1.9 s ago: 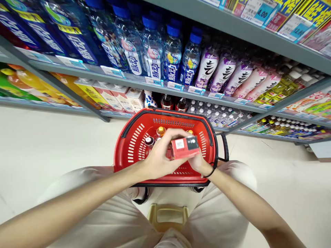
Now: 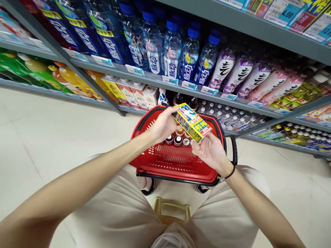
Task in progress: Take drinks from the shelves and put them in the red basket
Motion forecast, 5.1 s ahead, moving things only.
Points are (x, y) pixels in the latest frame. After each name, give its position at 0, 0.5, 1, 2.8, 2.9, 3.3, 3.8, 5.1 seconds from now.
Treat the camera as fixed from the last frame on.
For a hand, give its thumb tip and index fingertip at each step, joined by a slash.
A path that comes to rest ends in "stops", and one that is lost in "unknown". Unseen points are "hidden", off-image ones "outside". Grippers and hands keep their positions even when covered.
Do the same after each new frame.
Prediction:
small yellow coconut drink carton: (191, 123) (179, 135) (164, 154) (146, 153) (146, 153) (146, 153) (146, 153) hidden
small yellow coconut drink carton: outside outside outside outside outside outside (265, 1) (191, 132)
left hand: (182, 107)/(188, 109) (184, 122)/(180, 122) (163, 156)/(163, 151) (166, 139)/(164, 140) (166, 139)/(165, 138) (168, 142)/(168, 140) (172, 119)/(172, 124) (190, 137)/(192, 121)
right hand: (202, 128)/(197, 137) (199, 142)/(198, 147) (200, 156)/(203, 157) (244, 17)/(234, 27) outside outside unknown

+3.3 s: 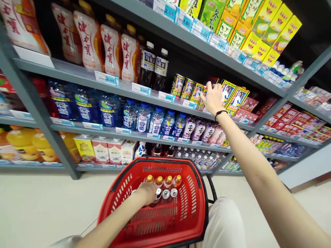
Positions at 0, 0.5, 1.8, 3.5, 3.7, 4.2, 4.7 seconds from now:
small yellow coconut drink carton: (206, 97) (201, 114) (177, 175) (176, 173) (175, 169) (172, 172) (171, 177)
left hand: (154, 196)/(153, 194) (161, 168)/(160, 173) (177, 180)/(178, 167) (170, 160)/(170, 169) (167, 155)/(170, 164) (156, 151)/(171, 157) (156, 152)/(173, 160)
right hand: (202, 92)/(207, 87) (209, 113)/(219, 96) (172, 184)/(178, 161) (184, 167)/(173, 190) (184, 167)/(173, 188) (175, 186)/(181, 172) (176, 188)/(178, 173)

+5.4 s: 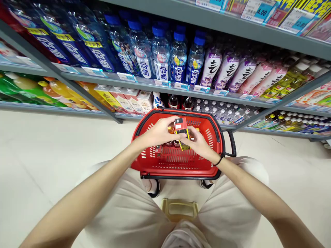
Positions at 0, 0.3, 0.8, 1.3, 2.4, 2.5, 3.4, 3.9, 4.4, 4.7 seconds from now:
small yellow coconut drink carton: (181, 131) (179, 135) (170, 153) (167, 153) hidden hidden hidden hidden hidden hidden
small yellow coconut drink carton: hidden hidden hidden hidden outside outside outside outside (190, 130) (191, 130)
left hand: (185, 137)/(184, 127) (181, 140)/(181, 130) (172, 157)/(174, 150) (169, 153)/(170, 150) (178, 149)/(177, 148) (174, 150)/(174, 150) (170, 153)/(172, 148) (175, 140)/(174, 141) (188, 137)/(188, 124) (187, 137)/(187, 125)
right hand: (179, 139)/(181, 131) (178, 143)/(181, 136) (195, 151)/(196, 147) (197, 148)/(196, 147) unknown

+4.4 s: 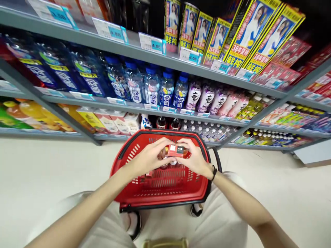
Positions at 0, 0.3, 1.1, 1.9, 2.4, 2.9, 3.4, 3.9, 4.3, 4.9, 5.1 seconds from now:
small yellow coconut drink carton: (176, 151) (177, 151) (177, 154) (177, 153) (176, 152) (176, 150) (176, 153) (168, 149) (170, 149) (168, 150) (165, 147)
left hand: (174, 158)/(174, 145) (173, 158)/(173, 147) (171, 162)/(171, 148) (172, 160)/(172, 148) (172, 159)/(172, 145) (173, 158)/(171, 146) (174, 160)/(171, 149) (165, 141)/(162, 138) (169, 143)/(161, 147) (170, 150)/(167, 146) (165, 142)/(166, 143)
right hand: (173, 159)/(177, 143) (177, 161)/(179, 140) (176, 158)/(170, 144) (177, 158)/(172, 144) (176, 157)/(172, 145) (175, 158)/(172, 145) (173, 161)/(174, 146) (169, 163)/(172, 159) (170, 161)/(170, 159) (169, 162)/(169, 159) (172, 162)/(166, 158)

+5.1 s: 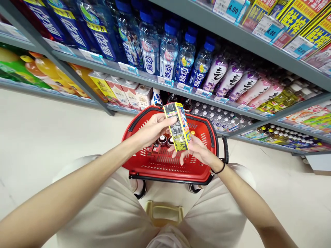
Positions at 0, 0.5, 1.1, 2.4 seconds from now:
small yellow coconut drink carton: (177, 127) (179, 129) (183, 121) (178, 136)
left hand: (181, 121)/(179, 123) (180, 119)/(177, 120) (182, 124)/(182, 115) (183, 126)/(178, 119)
right hand: (186, 145)/(178, 139) (178, 151)/(187, 133) (193, 133)/(189, 131) (178, 151)/(180, 141)

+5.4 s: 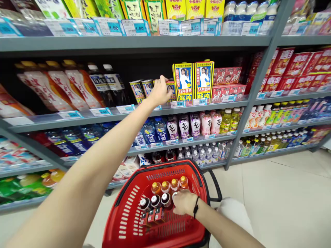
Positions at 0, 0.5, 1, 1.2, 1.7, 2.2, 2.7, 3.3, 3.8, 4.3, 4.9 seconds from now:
small yellow coconut drink carton: (169, 90) (162, 129) (154, 181) (154, 191) (156, 187) (147, 188) (148, 182) (146, 180) (142, 183) (148, 185) (150, 182)

